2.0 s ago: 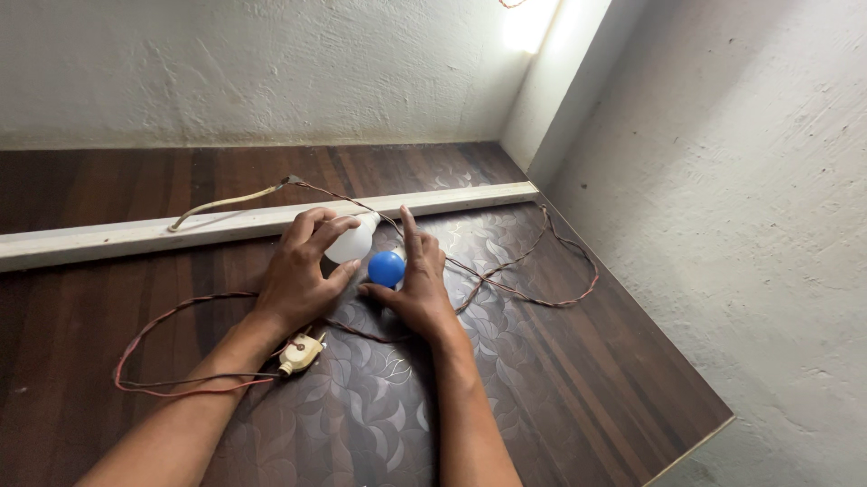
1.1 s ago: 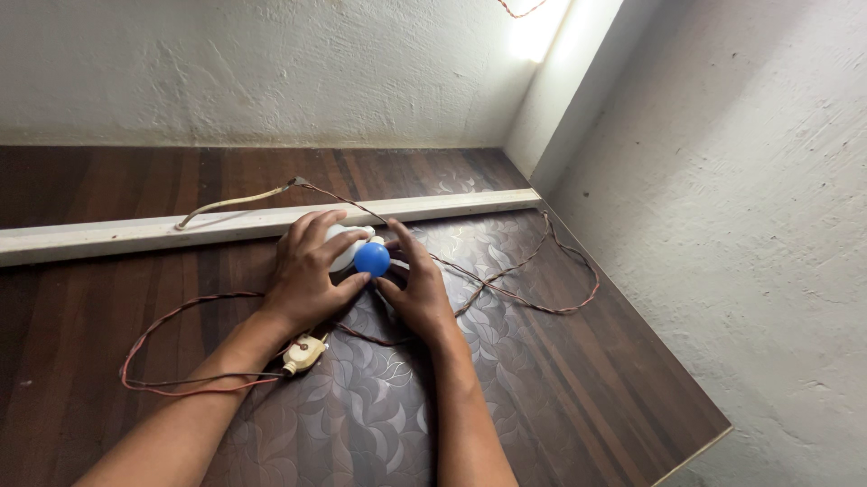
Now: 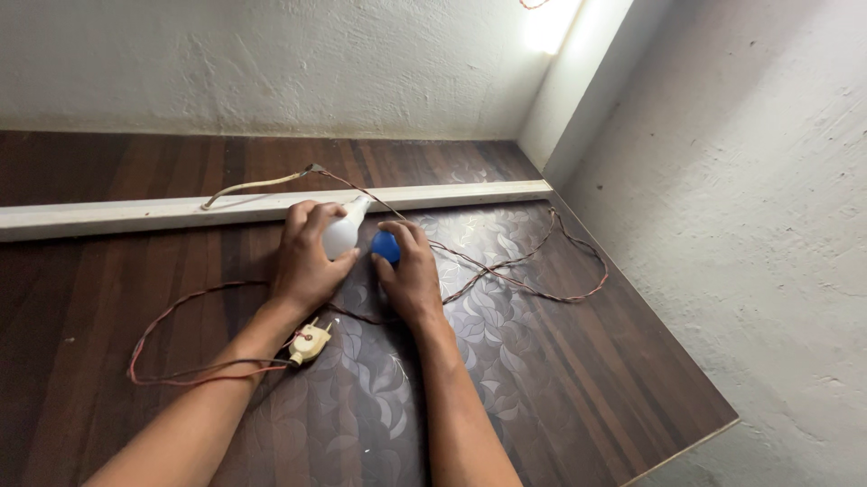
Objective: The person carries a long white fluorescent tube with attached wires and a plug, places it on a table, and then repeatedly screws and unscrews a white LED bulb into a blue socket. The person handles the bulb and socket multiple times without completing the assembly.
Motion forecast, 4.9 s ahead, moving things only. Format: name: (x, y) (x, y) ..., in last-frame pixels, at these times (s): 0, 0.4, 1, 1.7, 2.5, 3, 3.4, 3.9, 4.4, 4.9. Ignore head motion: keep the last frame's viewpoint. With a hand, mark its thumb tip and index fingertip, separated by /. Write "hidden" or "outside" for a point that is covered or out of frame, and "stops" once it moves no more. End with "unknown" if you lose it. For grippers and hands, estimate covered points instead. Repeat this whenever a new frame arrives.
white LED bulb: (344, 231) (343, 232) (348, 234) (344, 222) (330, 221) (345, 228) (350, 227) (324, 229) (324, 227) (337, 229)
small blue bulb: (386, 246) (385, 244) (377, 243) (362, 245) (354, 244) (381, 234) (388, 235) (365, 250) (351, 256) (357, 258)
left hand: (359, 250)/(341, 210) (362, 243)/(335, 211) (369, 270)/(369, 219) (368, 269)/(361, 222) (359, 265)/(356, 222) (354, 247)/(349, 208) (329, 225)/(341, 210) (333, 240)/(326, 215) (324, 231)/(327, 211) (342, 242)/(331, 211)
right hand: (376, 259)/(382, 224) (372, 260)/(387, 226) (379, 266)/(386, 218) (381, 259)/(379, 232) (366, 257)/(369, 234) (374, 247)/(391, 217) (390, 232)/(403, 222) (346, 252)/(370, 218) (336, 265)/(346, 220) (334, 270)/(358, 217)

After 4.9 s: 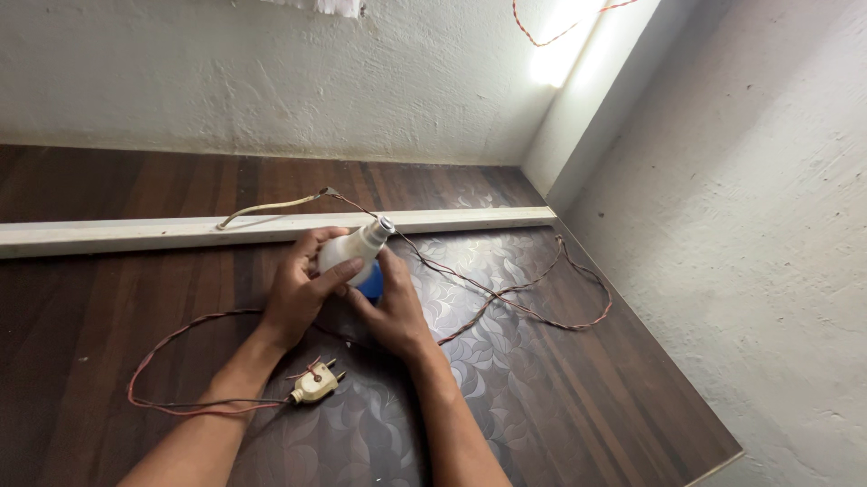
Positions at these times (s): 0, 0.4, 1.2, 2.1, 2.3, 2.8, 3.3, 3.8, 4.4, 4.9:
left hand: (358, 266)/(347, 235) (368, 287)/(343, 244) (356, 281)/(326, 235) (361, 276)/(329, 235) (360, 277)/(331, 236) (351, 261)/(322, 233) (349, 260)/(325, 236) stops
right hand: (346, 292)/(372, 241) (349, 296)/(369, 247) (370, 282)/(388, 223) (359, 273)/(395, 225) (361, 269)/(392, 224) (358, 273)/(396, 223) (355, 277)/(393, 224) (357, 279)/(394, 224) (358, 285)/(396, 225) (359, 298)/(384, 234)

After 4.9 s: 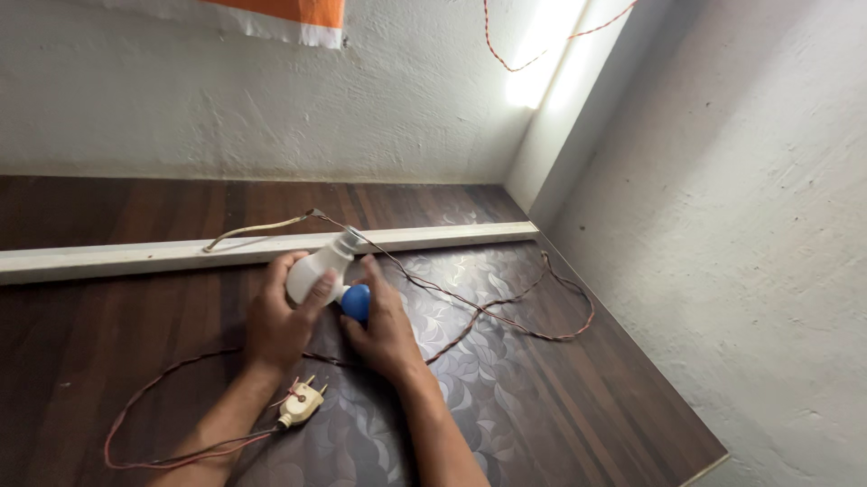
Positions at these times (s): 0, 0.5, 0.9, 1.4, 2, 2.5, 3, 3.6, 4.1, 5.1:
white LED bulb: (321, 271) (334, 287) (332, 294) (330, 291) (332, 286) (332, 287) (331, 289) (330, 290) (326, 288) (325, 285)
small blue bulb: (356, 302) (381, 291) (374, 303) (372, 305) (368, 308) (372, 308) (370, 311) stops
left hand: (332, 274)/(310, 260) (342, 303)/(307, 263) (341, 308)/(307, 267) (343, 309)/(310, 269) (334, 303)/(310, 258) (326, 309)/(312, 260) (333, 309)/(315, 259) (329, 309)/(315, 260) (328, 311)/(315, 260) (323, 305)/(317, 252)
right hand: (345, 317)/(368, 253) (368, 286)/(365, 258) (358, 308)/(363, 273) (356, 310)/(366, 276) (353, 313)/(368, 267) (359, 311)/(373, 259) (356, 314)/(365, 269) (355, 315)/(368, 268) (353, 316)/(363, 267) (347, 313)/(350, 269)

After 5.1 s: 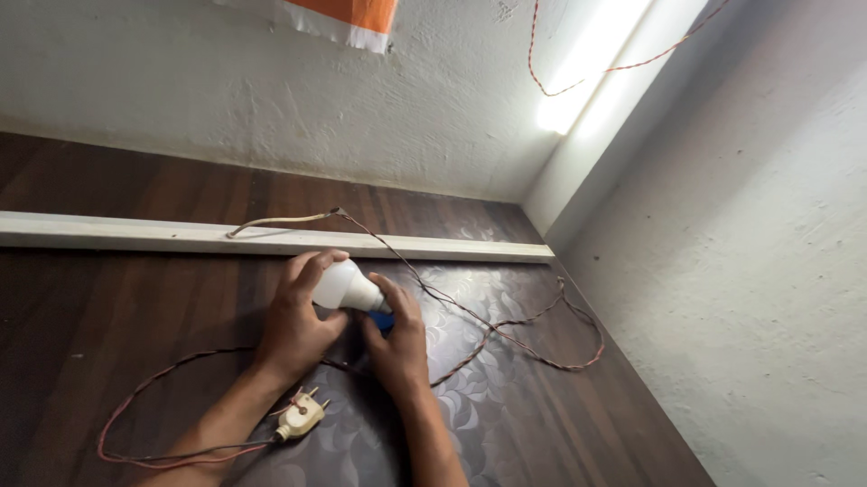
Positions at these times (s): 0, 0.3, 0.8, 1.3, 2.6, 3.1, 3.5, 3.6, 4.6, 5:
left hand: (342, 308)/(344, 254) (344, 310)/(342, 254) (358, 299)/(343, 253) (357, 300)/(339, 255) (369, 296)/(339, 257) (365, 303)/(338, 259) (362, 301)/(337, 257) (362, 302)/(338, 258) (360, 303)/(340, 261) (346, 303)/(334, 255)
right hand: (364, 319)/(373, 275) (363, 318)/(373, 277) (368, 317)/(375, 277) (365, 317)/(373, 280) (369, 313)/(393, 270) (369, 312)/(389, 269) (365, 311)/(387, 268) (368, 314)/(388, 269) (370, 312)/(395, 271) (356, 307)/(375, 273)

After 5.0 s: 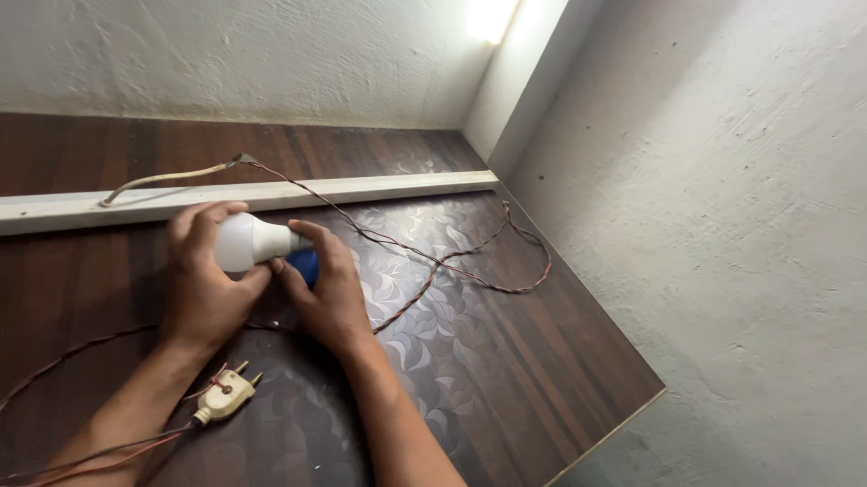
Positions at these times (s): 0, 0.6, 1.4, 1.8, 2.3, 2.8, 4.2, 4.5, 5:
small blue bulb: (303, 265) (290, 260) (303, 265) (301, 265) (308, 263) (319, 254) (302, 268) stops
left hand: (272, 263)/(244, 212) (272, 256)/(231, 210) (282, 252)/(231, 208) (280, 252)/(231, 206) (285, 249)/(239, 217) (287, 263)/(247, 217) (283, 257)/(236, 204) stops
right hand: (283, 265)/(298, 225) (284, 269)/(308, 212) (285, 275)/(309, 219) (286, 275)/(312, 216) (290, 271)/(328, 214) (297, 249)/(306, 222) (287, 280)/(313, 230) (288, 271)/(319, 230) (287, 275)/(315, 237)

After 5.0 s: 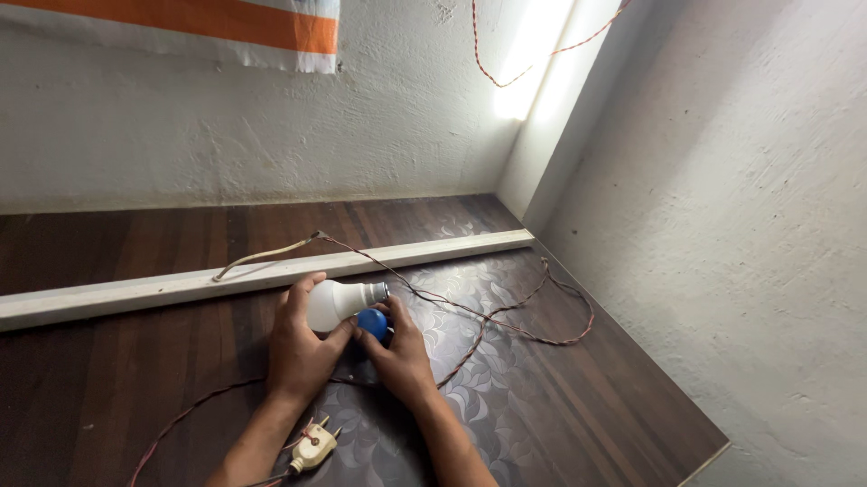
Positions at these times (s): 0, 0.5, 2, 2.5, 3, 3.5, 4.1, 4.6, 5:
white LED bulb: (340, 302) (347, 304) (343, 303) (351, 306) (353, 307) (350, 309) (349, 311) (370, 308) (387, 332)
small blue bulb: (371, 325) (383, 315) (383, 313) (399, 317) (399, 309) (391, 313) (394, 305) (392, 318) (375, 299)
left hand: (352, 320)/(320, 275) (364, 319)/(330, 276) (361, 316)/(324, 285) (363, 329)/(337, 284) (364, 328)/(340, 285) (359, 325)/(337, 283) (363, 324)/(340, 286) (376, 340)/(369, 293) (366, 312)/(356, 280)
right hand: (357, 331)/(378, 297) (394, 302)/(383, 289) (375, 318)/(384, 294) (383, 305)/(377, 296) (397, 301)/(386, 290) (393, 301)/(386, 292) (391, 304)/(386, 287) (410, 297)/(393, 290) (407, 302)/(385, 285)

